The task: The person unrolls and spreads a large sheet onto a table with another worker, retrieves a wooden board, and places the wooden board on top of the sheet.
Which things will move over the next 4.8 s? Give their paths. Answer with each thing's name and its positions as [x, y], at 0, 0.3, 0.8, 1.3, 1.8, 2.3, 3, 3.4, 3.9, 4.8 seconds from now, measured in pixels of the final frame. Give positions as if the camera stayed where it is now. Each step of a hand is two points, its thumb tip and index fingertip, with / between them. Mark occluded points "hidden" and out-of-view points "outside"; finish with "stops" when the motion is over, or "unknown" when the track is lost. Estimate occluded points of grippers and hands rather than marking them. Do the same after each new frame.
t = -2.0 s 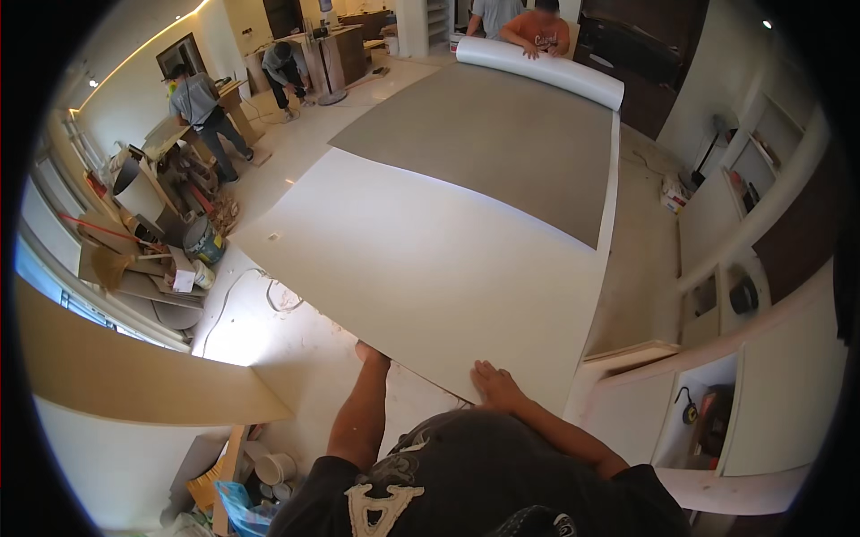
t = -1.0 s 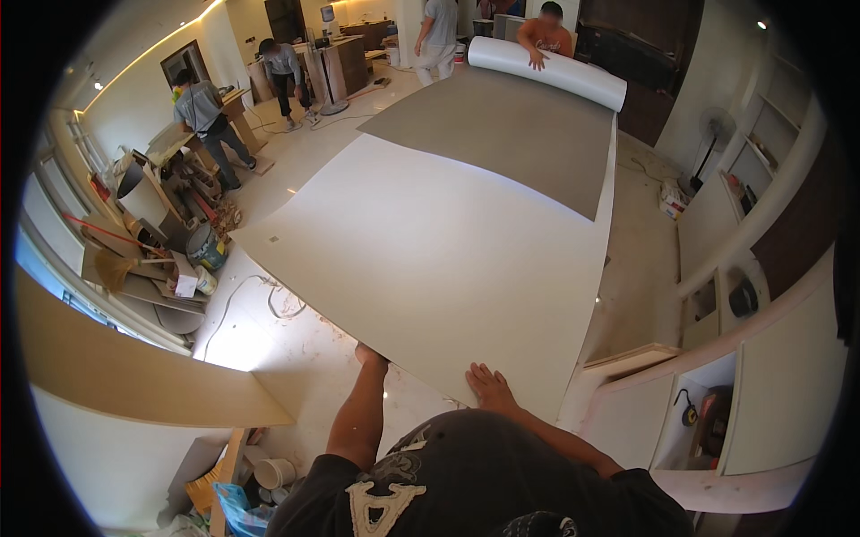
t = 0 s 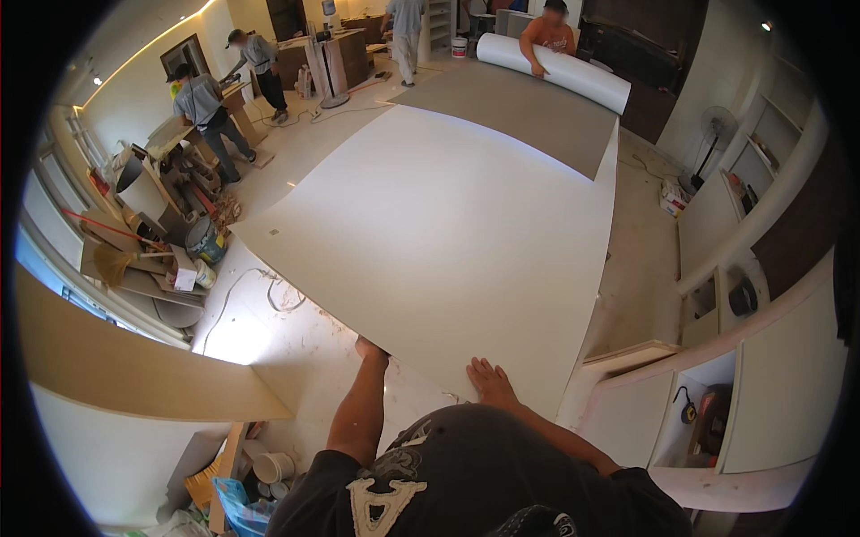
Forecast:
left hand: [389, 320]/[389, 315] [399, 326]/[394, 316] [396, 334]/[392, 323] [393, 337]/[389, 326] [394, 338]/[388, 325] [393, 343]/[388, 328] [388, 346]/[383, 333] [398, 347]/[394, 338] stops

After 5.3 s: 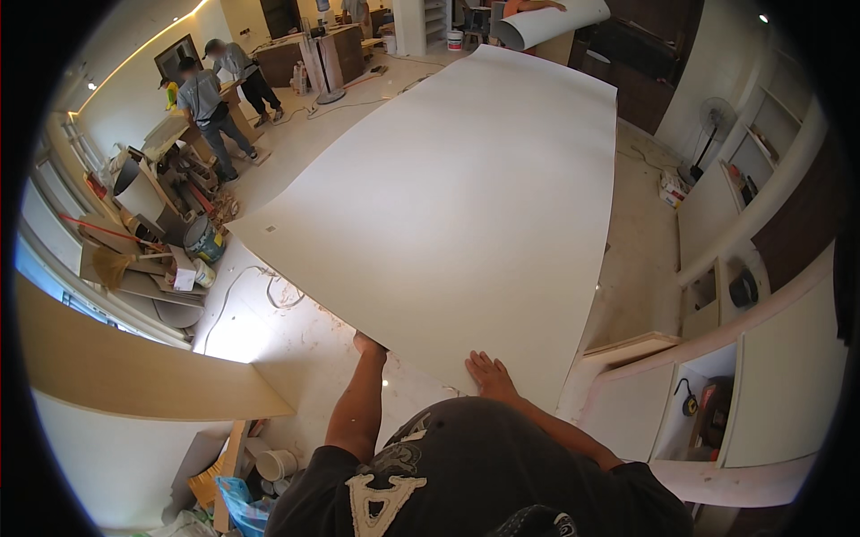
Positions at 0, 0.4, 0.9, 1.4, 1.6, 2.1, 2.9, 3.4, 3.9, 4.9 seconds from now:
left hand: [384, 328]/[380, 311] [384, 324]/[377, 310] [384, 321]/[378, 308] [388, 325]/[381, 311] [383, 321]/[375, 310] [386, 326]/[378, 312] [383, 318]/[378, 308] [381, 314]/[382, 306] [380, 318]/[376, 308] [377, 312]/[376, 302]

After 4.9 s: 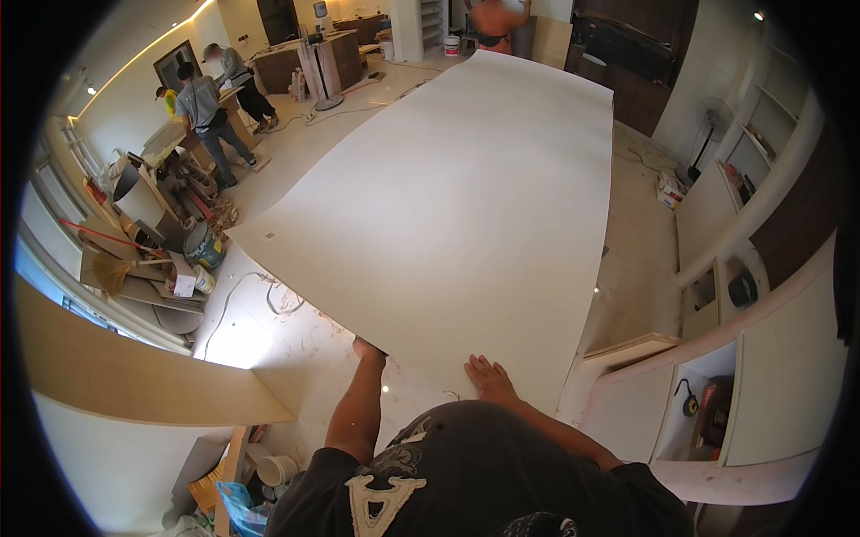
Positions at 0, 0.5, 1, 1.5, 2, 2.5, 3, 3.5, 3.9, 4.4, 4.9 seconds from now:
left hand: [375, 320]/[374, 310] [385, 323]/[382, 319] [374, 321]/[376, 314] [386, 329]/[381, 318] [374, 324]/[376, 317] [383, 324]/[382, 313] [388, 321]/[387, 319] [388, 326]/[383, 318] [393, 320]/[389, 317] [377, 315]/[382, 315] [380, 317]/[385, 314]

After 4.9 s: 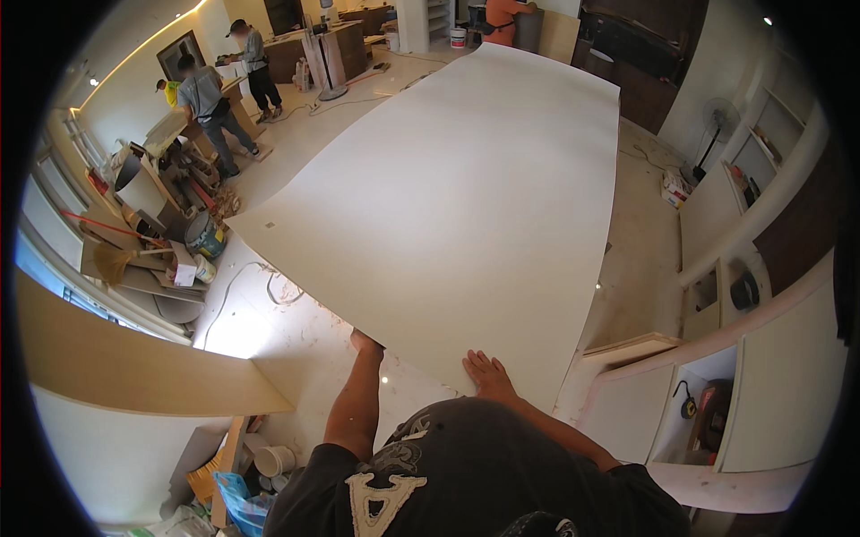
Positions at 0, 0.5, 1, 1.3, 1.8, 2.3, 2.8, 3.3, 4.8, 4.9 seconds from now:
large white laminate sheet with gray reverse: [458, 193] [458, 193] [458, 193] [458, 193] [458, 193] [453, 187] [458, 192] [437, 192] [417, 192] [417, 188]
left hand: [372, 314]/[377, 311] [365, 316]/[367, 313] [365, 314]/[374, 310] [366, 311]/[374, 310] [363, 309]/[372, 306] [365, 311]/[368, 309] [365, 308]/[367, 311] [362, 316]/[364, 320] [391, 307]/[366, 293] [390, 308]/[365, 295]

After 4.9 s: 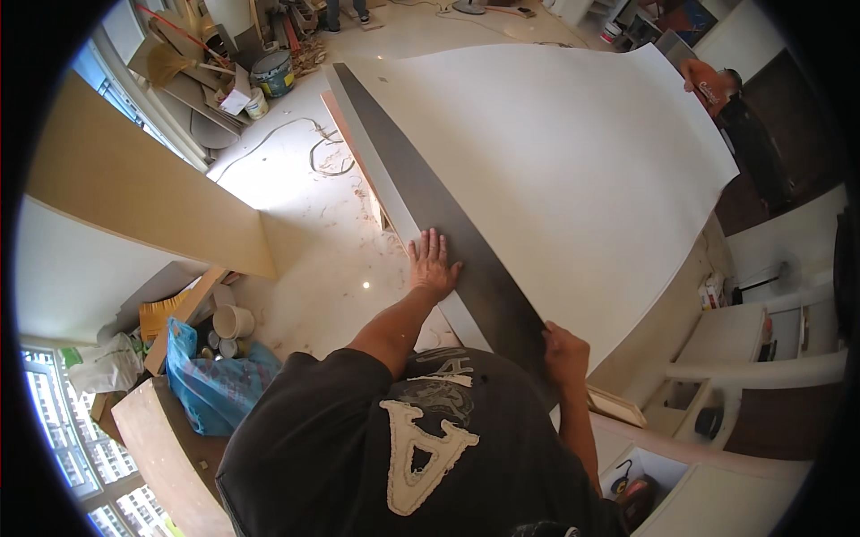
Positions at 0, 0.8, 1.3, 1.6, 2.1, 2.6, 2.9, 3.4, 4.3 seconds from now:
large white laminate sheet with gray reverse: [564, 169] [610, 152] [702, 179] stops
large gray laminate sheet: [454, 235] [454, 235] [454, 235] [454, 235] [454, 235] [454, 235] [454, 235] [592, 223] [579, 219]
left hand: [458, 259]/[440, 231] [459, 260]/[442, 233] [465, 263]/[451, 236] [465, 264]/[450, 236] [466, 264]/[451, 236] [465, 253]/[443, 224] [450, 221]/[434, 208] [474, 216]/[472, 225] [444, 231]/[437, 239]
right hand: [548, 327]/[551, 321] [586, 315]/[601, 298] [527, 395]/[547, 378] [524, 397]/[542, 379] [528, 400]/[543, 380] [537, 394]/[562, 380] [540, 393]/[563, 380] [547, 398]/[566, 378] [527, 403]/[540, 386]

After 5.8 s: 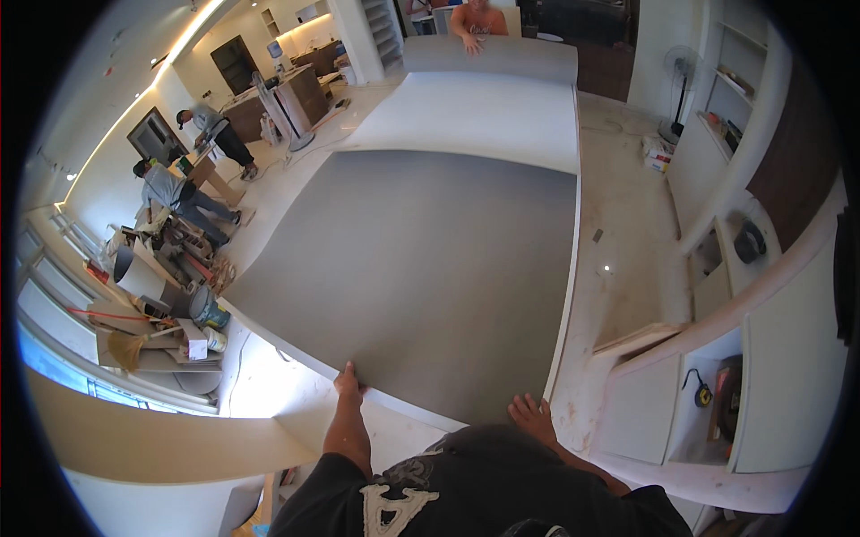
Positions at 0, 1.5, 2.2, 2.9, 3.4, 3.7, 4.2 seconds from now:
large gray laminate sheet: [433, 255] [388, 227] [398, 223] [400, 209] [399, 204] [404, 200] [407, 199]
left hand: [350, 356]/[352, 362] [317, 326]/[322, 322] [310, 330]/[317, 334] stops
right hand: [517, 415]/[511, 402] [527, 388]/[559, 396] [535, 387]/[559, 392] stops

